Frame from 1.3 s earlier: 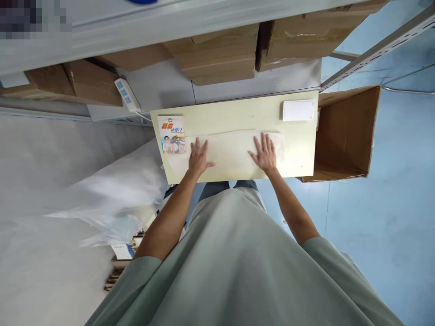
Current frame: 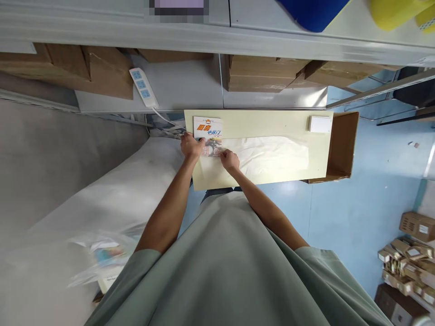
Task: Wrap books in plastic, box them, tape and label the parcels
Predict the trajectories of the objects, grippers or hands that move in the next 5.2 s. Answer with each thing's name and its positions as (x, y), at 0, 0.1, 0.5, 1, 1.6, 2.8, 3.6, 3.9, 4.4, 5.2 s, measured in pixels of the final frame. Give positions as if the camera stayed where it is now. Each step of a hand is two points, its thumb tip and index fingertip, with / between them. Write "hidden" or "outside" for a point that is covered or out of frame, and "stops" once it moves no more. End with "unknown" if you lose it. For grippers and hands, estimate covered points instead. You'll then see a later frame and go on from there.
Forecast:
translucent plastic wrapping sheet: (253, 157) (253, 157) (256, 158) (289, 156) (289, 156) (289, 156) (286, 158) (275, 157) (272, 156) (268, 156)
white book with colorful cover: (208, 134) (207, 134) (206, 126) (259, 144) (288, 154) (284, 152) stops
right hand: (220, 153)/(220, 156) (220, 153)/(220, 156) (219, 153)/(219, 156) (261, 153)/(257, 148) (294, 158)/(291, 157) (295, 144)/(296, 133) (302, 158)/(302, 159) (287, 160)/(287, 158) (289, 151)/(289, 147) (287, 136)/(289, 133)

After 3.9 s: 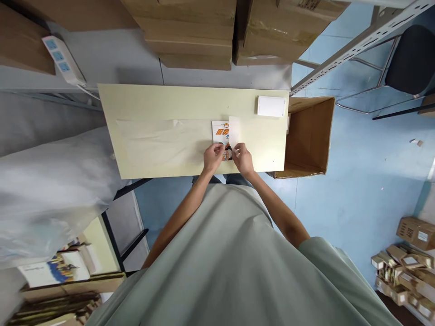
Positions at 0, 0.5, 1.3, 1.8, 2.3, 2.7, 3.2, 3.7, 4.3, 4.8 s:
translucent plastic wrapping sheet: (182, 143) (181, 142) (176, 141) (167, 144) (147, 147) (158, 150) (160, 146) (165, 140) (142, 145) (134, 148)
white book with colorful cover: (224, 139) (224, 140) (222, 139) (217, 139) (205, 141) (192, 147) (192, 143) (194, 142) (159, 145) (152, 146)
left hand: (223, 146)/(224, 146) (224, 150)/(225, 147) (241, 151)/(230, 145) (227, 154)/(230, 151) (214, 158)/(210, 160) (199, 161)/(197, 165) (190, 154)/(182, 139) (188, 152)/(187, 137) (178, 153)/(182, 138) (151, 165)/(150, 145)
right hand: (232, 151)/(233, 149) (235, 141)/(237, 137) (235, 123)/(239, 120) (235, 135)/(223, 129) (214, 131)/(212, 124) (190, 131)/(188, 123) (193, 134)/(184, 120) (211, 144)/(216, 143) (184, 148)/(189, 146) (158, 154)/(159, 149)

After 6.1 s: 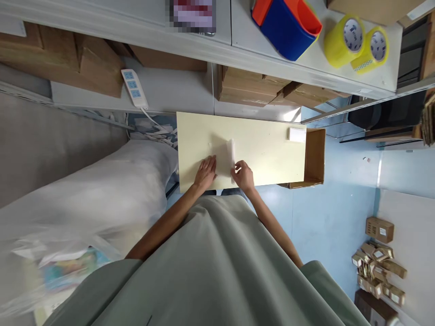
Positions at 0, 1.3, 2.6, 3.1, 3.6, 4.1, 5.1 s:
translucent plastic wrapping sheet: (228, 161) (209, 153) (200, 141) stops
white book with colorful cover: (232, 160) (209, 153) (200, 141) stops
left hand: (215, 173)/(218, 159) (199, 172)/(203, 159) (197, 231)/(200, 229) (178, 289)/(181, 285) outside outside outside
right hand: (232, 168)/(234, 167) (223, 164)/(220, 155) (216, 208)/(207, 199) (207, 260)/(200, 247) outside outside outside

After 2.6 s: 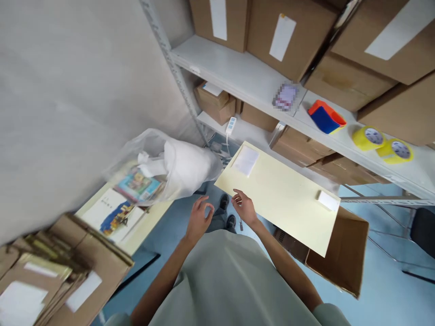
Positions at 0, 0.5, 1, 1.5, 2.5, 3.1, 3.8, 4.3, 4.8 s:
small cardboard box with white labels: (24, 294) (24, 294) (15, 315) (56, 288) (12, 269) (232, 211) (276, 195) (277, 197) (282, 186)
left hand: (210, 208)/(212, 209) (171, 235)/(175, 234) (65, 301)/(54, 290) (62, 309)/(47, 288) outside (198, 225)/(200, 205) (260, 185)/(261, 183) (263, 182)/(263, 182) (276, 176)/(273, 180)
right hand: (232, 200)/(230, 191) (204, 229)/(204, 219) (91, 298)/(105, 280) outside/(68, 316) (93, 281)/(117, 255) (273, 233)/(271, 222) (296, 213)/(295, 208) (304, 207)/(294, 207) (311, 192)/(299, 190)

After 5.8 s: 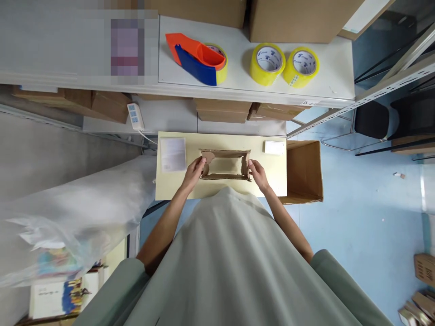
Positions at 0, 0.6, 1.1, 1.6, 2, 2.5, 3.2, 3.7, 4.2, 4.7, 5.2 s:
left hand: (205, 157)/(207, 158) (205, 162)/(205, 169) (205, 163)/(206, 169) (204, 154)/(207, 157) (211, 155)/(212, 159) (208, 159)/(209, 163) (208, 168)/(202, 160) (204, 170)/(203, 154) (204, 167)/(206, 163) (203, 166)/(204, 162) (200, 163)/(202, 159)
right hand: (249, 160)/(245, 163) (241, 166)/(242, 166) (241, 168)/(241, 168) (240, 160)/(240, 161) (244, 160)/(245, 160) (240, 160)/(239, 162) (238, 169)/(240, 167) (237, 170)/(240, 171) (239, 163)/(241, 168) (232, 164)/(241, 169) (236, 164)/(241, 164)

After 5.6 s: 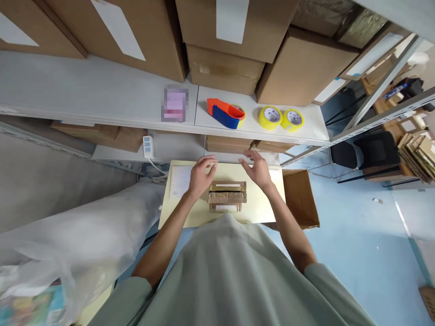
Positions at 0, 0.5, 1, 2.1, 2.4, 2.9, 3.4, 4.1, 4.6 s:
orange and blue tape dispenser: (226, 113) (226, 112) (217, 138) (208, 199) (217, 204) (214, 194) (215, 191) (219, 193) (231, 194)
left hand: (215, 164)/(218, 163) (201, 141)/(203, 147) (172, 163)/(178, 161) (180, 195)/(188, 194) (192, 195)/(196, 197) (201, 192)/(199, 192) (211, 194)/(211, 190) (221, 199)/(221, 185) (221, 199)/(223, 189)
right hand: (239, 158)/(241, 154) (218, 116)/(227, 112) (212, 146)/(224, 136) (202, 207)/(218, 193) (211, 208)/(228, 203) (207, 194)/(225, 194) (207, 192)/(224, 189) (212, 194)/(229, 191) (226, 195)/(239, 192)

